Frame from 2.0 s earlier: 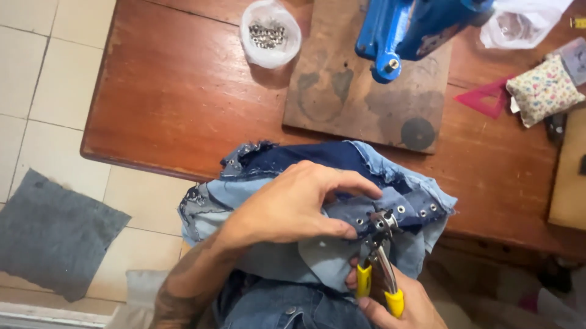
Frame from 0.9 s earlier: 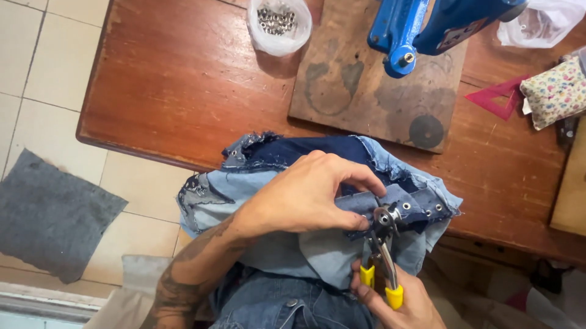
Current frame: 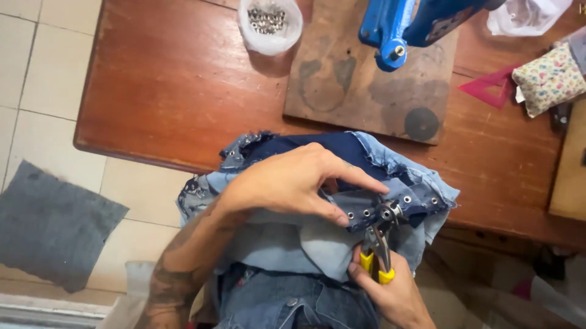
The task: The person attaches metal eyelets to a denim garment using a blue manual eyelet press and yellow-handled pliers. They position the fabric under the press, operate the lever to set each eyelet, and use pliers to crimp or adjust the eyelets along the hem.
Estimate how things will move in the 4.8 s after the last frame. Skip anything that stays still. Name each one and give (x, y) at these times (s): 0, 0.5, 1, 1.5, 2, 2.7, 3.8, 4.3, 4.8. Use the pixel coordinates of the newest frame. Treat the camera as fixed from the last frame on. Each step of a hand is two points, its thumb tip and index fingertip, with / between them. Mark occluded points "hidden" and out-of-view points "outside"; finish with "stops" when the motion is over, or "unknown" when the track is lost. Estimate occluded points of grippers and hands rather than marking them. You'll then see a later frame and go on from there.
blue denim garment: (313, 230) (309, 230) (306, 230) (306, 229) (306, 228) (307, 229) (324, 229) (338, 249) (315, 233)
yellow-handled punch pliers: (378, 244) (375, 256) (375, 249) (373, 244) (372, 244) (366, 244) (512, 157) (528, 168) (528, 168)
left hand: (349, 230)/(389, 192) (342, 229)/(385, 186) (339, 227)/(382, 188) (339, 226)/(382, 187) (339, 227)/(382, 189) (341, 229)/(385, 192) (271, 211)/(262, 210) (334, 250)/(333, 239) (305, 242)/(300, 221)
right hand: (350, 268)/(355, 269) (356, 300)/(351, 263) (355, 290)/(350, 264) (353, 281)/(350, 269) (351, 279)/(348, 270) (342, 269)/(349, 273) (491, 177)/(543, 170) (425, 235)/(418, 195) (277, 44)/(277, 34)

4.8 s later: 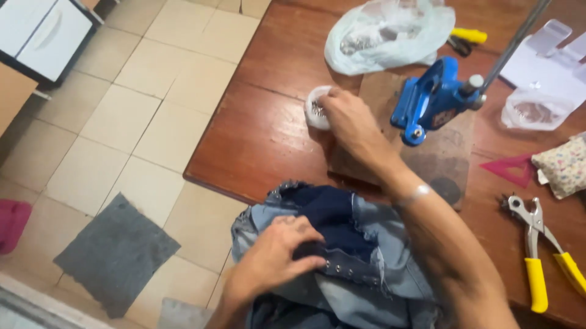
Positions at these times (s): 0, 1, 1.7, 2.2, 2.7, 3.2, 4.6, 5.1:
blue denim garment: (334, 256) (346, 244) (351, 262) (358, 251) (354, 232) (356, 246) (356, 228) (356, 201)
left hand: (325, 261)/(323, 245) (347, 255)/(340, 254) (393, 210)/(391, 209) (394, 183)/(391, 188) (396, 153)/(394, 158) (407, 194)/(425, 178) (404, 137)/(402, 148) (401, 112)/(393, 125)
right hand: (323, 118)/(324, 112) (418, 131)/(425, 132) (408, 222)/(401, 223) (409, 202)/(402, 199) (423, 165)/(418, 166) (425, 185)/(418, 187) (428, 145)/(423, 151) (419, 113)/(414, 127)

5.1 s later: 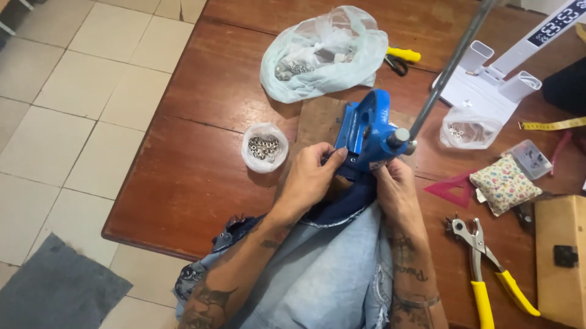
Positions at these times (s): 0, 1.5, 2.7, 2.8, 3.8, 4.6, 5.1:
left hand: (345, 150)/(340, 162) (362, 172)/(360, 159) (359, 174)/(358, 161) stops
right hand: (364, 151)/(360, 165) (364, 162)/(366, 167) (412, 133)/(419, 129) (412, 136)/(421, 130) (369, 169)/(370, 162) (364, 167)/(367, 163) (363, 166)/(368, 158)

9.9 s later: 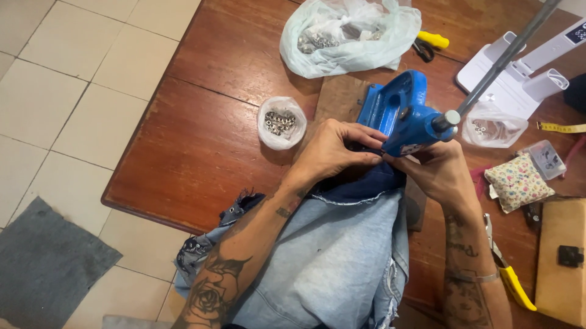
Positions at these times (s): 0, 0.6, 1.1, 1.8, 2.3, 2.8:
blue denim garment: (315, 245) (316, 246) (317, 245) (309, 232) (299, 234) (311, 254)
metal lever of the blue eyelet press: (508, 53) (508, 53) (489, 118) (454, 233) (442, 221) (531, 70)

